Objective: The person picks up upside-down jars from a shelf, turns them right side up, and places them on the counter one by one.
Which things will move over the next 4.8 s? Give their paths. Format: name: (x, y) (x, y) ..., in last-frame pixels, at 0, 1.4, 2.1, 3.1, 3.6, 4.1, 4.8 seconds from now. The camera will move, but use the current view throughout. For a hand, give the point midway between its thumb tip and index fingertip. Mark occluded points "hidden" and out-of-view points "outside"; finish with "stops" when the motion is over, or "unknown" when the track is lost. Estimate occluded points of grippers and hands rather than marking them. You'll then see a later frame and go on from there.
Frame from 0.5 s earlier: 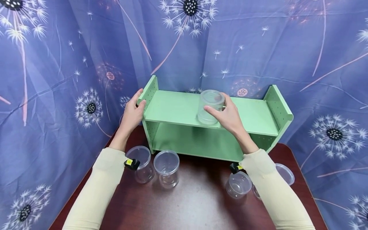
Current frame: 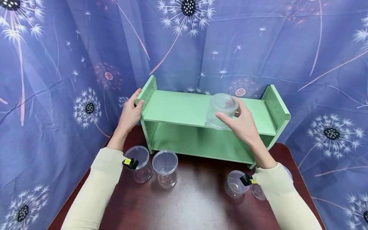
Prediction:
clear plastic jar with lid: (222, 111) (257, 153) (238, 172) (226, 176) (221, 175) (218, 176) (215, 176)
left hand: (144, 93) (144, 93) (142, 98) (136, 126) (167, 147) (191, 164) (204, 176)
right hand: (225, 104) (263, 149) (245, 166) (235, 171) (231, 171) (228, 171) (226, 172)

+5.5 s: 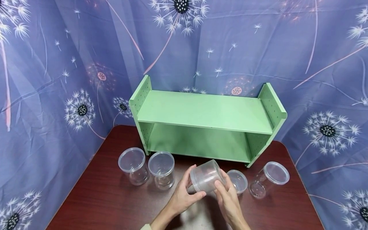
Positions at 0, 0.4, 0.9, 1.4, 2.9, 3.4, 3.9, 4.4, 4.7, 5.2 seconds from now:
clear plastic jar with lid: (206, 177) (203, 176) (197, 172) (190, 166) (193, 162) (200, 168) (201, 175) (201, 177) stops
left hand: (201, 178) (197, 175) (189, 170) (182, 164) (191, 155) (201, 162) (204, 169) (204, 172) (205, 174) (205, 176)
right hand: (218, 174) (225, 169) (253, 152) (293, 125) (282, 106) stops

